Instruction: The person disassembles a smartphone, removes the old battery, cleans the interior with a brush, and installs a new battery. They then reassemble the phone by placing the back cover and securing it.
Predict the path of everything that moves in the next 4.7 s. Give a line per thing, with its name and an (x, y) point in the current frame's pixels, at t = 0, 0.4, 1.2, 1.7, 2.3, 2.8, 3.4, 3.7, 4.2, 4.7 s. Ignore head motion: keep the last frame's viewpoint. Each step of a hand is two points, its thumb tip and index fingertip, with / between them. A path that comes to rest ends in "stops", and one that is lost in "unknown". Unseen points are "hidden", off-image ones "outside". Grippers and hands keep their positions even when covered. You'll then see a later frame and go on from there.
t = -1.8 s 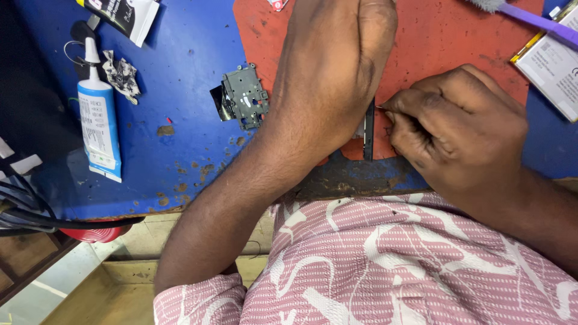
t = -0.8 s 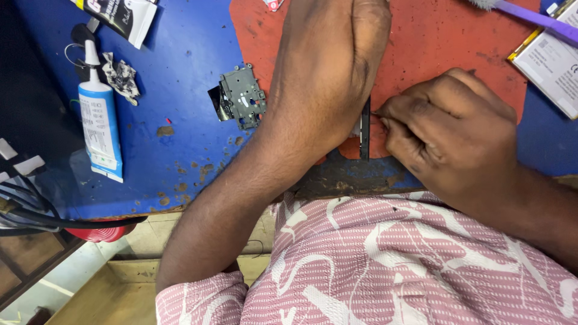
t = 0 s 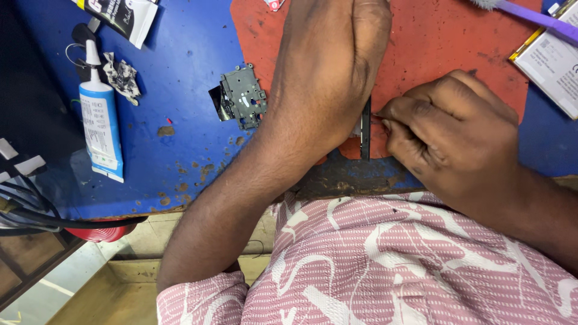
small metal blade: (375, 115) (376, 117) (373, 131) (371, 132) (371, 135) (371, 134) (381, 103) (381, 85) (382, 82) (375, 108)
right hand: (385, 127)/(390, 112) (389, 124)/(395, 114) (382, 138)/(388, 129) (381, 140)/(384, 129) (380, 143)/(386, 133) (379, 146)/(385, 134) (395, 111)/(397, 99) (394, 95)/(401, 85) (395, 91)/(404, 83) (386, 120)/(387, 102)

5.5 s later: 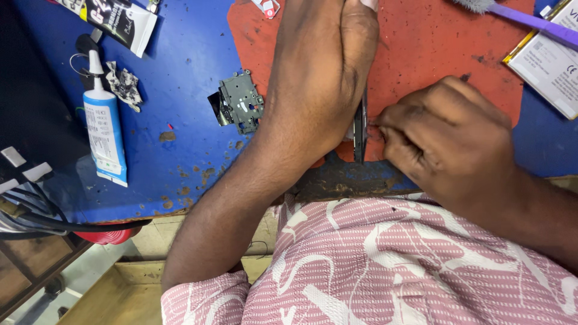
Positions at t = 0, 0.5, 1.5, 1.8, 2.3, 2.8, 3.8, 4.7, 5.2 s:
smartphone chassis: (360, 124) (361, 123) (359, 123) (360, 126) (319, 43) (343, 90) (249, 115) (295, 129) (303, 143)
small metal blade: (372, 124) (371, 125) (370, 134) (383, 132) (431, 140) (431, 140) (431, 140) (431, 140) hidden
purple cleaning brush: (527, 20) (527, 20) (527, 20) (527, 20) (549, 23) (541, 44) outside (539, 32) (532, 38)
left hand: (361, 4)/(359, 24) (363, 6)/(360, 26) (360, 1)/(358, 23) (363, 6)/(359, 9) (310, 31)/outside (322, 112)/(296, 49) (228, 134)/(205, 77) (270, 147)/(257, 80) (304, 212)/(274, 81)
right hand: (384, 133)/(387, 121) (385, 134)/(387, 121) (377, 145)/(384, 132) (394, 139)/(397, 129) outside (556, 53)/(559, 51) (568, 31)/outside (565, 51)/(577, 44) (438, 148)/(447, 134)

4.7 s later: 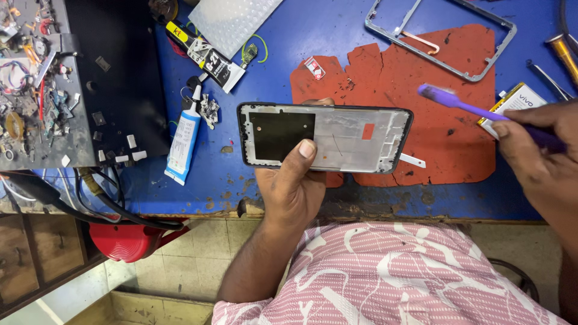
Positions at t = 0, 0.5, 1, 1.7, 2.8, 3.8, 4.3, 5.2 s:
smartphone chassis: (323, 138) (329, 144) (327, 148) (332, 140) (346, 128) (346, 130) (348, 133) (352, 150)
small metal blade: (413, 161) hidden hidden (411, 156) (377, 151) (378, 153) (380, 159) (380, 171)
purple cleaning brush: (488, 115) (473, 117) stops
left hand: (307, 145)/(304, 107) (326, 180)/(315, 109) (317, 194)/(314, 124) (341, 180)/(312, 115) (355, 160)/(337, 120) (356, 162)/(336, 117) (360, 177)/(338, 124) (373, 209)/(333, 142)
right hand: (501, 125)/(509, 123) (417, 174)/(423, 165) (413, 179)/(426, 165) (421, 161)/(432, 158) (396, 158)/(392, 149) (394, 163)/(389, 154) (398, 169)/(396, 159) (394, 172)/(390, 161)

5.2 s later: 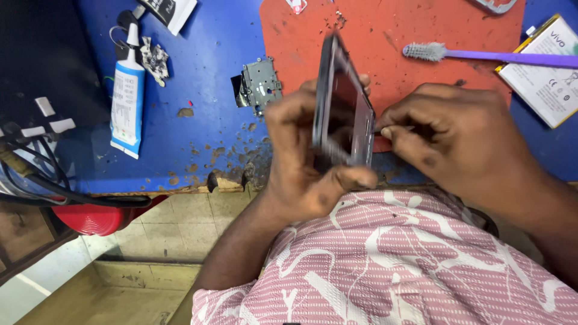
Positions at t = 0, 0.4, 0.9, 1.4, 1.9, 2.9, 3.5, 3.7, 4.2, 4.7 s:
smartphone chassis: (344, 108) (263, 118) (248, 123) (279, 138) (309, 144) (319, 135) (247, 119) (252, 118) (220, 131) (348, 299)
small metal blade: (377, 133) (409, 130) stops
purple cleaning brush: (497, 57) (497, 57) (372, 156) (254, 108) (342, 2) (258, 167) (387, 163) (312, 174) (407, 110) (461, 42)
left hand: (370, 180)/(320, 98) (264, 182)/(236, 61) (244, 185)/(228, 64) (280, 204)/(250, 74) (289, 209)/(306, 82) (291, 180)/(339, 114) (220, 185)/(258, 59) (232, 186)/(255, 57) (189, 202)/(231, 71) outside/(366, 213)
right hand: (392, 132)/(388, 120) (495, 77)/(488, 46) (409, 155)/(426, 148) (338, 107)/(352, 92) (417, 32)/(419, 22) (325, 154)/(326, 132) (403, 156)/(416, 150) (356, 183)/(360, 166) (427, 120)/(433, 119) (500, 50)/(509, 42)

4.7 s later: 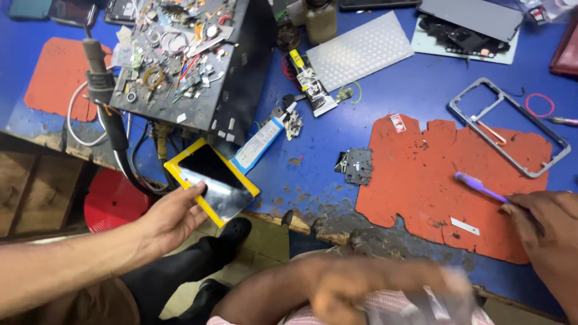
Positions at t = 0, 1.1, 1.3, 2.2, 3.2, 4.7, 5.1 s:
smartphone chassis: (433, 305) (288, 302) (289, 291) (281, 229) (380, 164) (422, 154) (439, 168)
purple cleaning brush: (492, 194) (555, 167) stops
Meetoo replacement screen: (214, 181) (236, 163) (235, 168) (325, 143) (528, 142) (569, 161) (507, 155)
yellow Meetoo box: (203, 188) (208, 175) (224, 171) (336, 153) (363, 122) stops
left hand: (368, 321)/(447, 257) outside/(291, 264) outside/(293, 248) (259, 263)/(282, 192) (378, 198)/(352, 120) (424, 199)/(391, 111) (440, 218)/(415, 133)
right hand: (513, 211)/(519, 208) (261, 192)/(251, 177) (294, 185)/(278, 170) (350, 162)/(358, 119) outside/(510, 137) (502, 226)/(540, 171) (459, 223)/(499, 160)

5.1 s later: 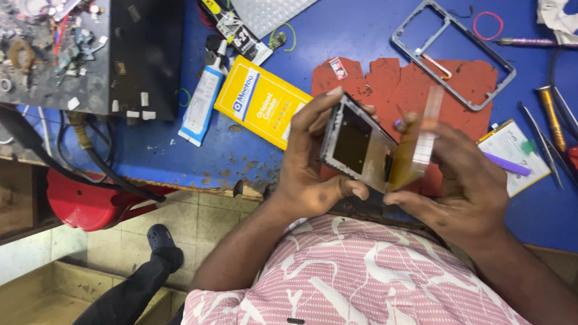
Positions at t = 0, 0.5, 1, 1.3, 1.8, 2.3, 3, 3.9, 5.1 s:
smartphone chassis: (359, 144) (338, 140) (319, 140) hidden hidden hidden hidden (357, 164) (361, 164)
Meetoo replacement screen: (415, 140) (356, 141) (347, 138) (331, 138) (339, 139) (344, 131) (344, 126) hidden hidden
left hand: (363, 203)/(332, 103) (359, 197)/(334, 100) (350, 185)/(325, 92) (341, 127)/(322, 86) (330, 120)/(314, 80) (332, 120)/(304, 74) (330, 118)/(296, 77) (310, 140)/(370, 117) (328, 136)/(371, 126)
right hand: (387, 200)/(423, 127) (366, 199)/(369, 142) (359, 200)/(353, 144) (347, 192)/(345, 151) (395, 169)/(393, 160) (408, 154)/(404, 155) (395, 161)/(395, 143) (383, 170)/(376, 162) (365, 167)/(353, 149)

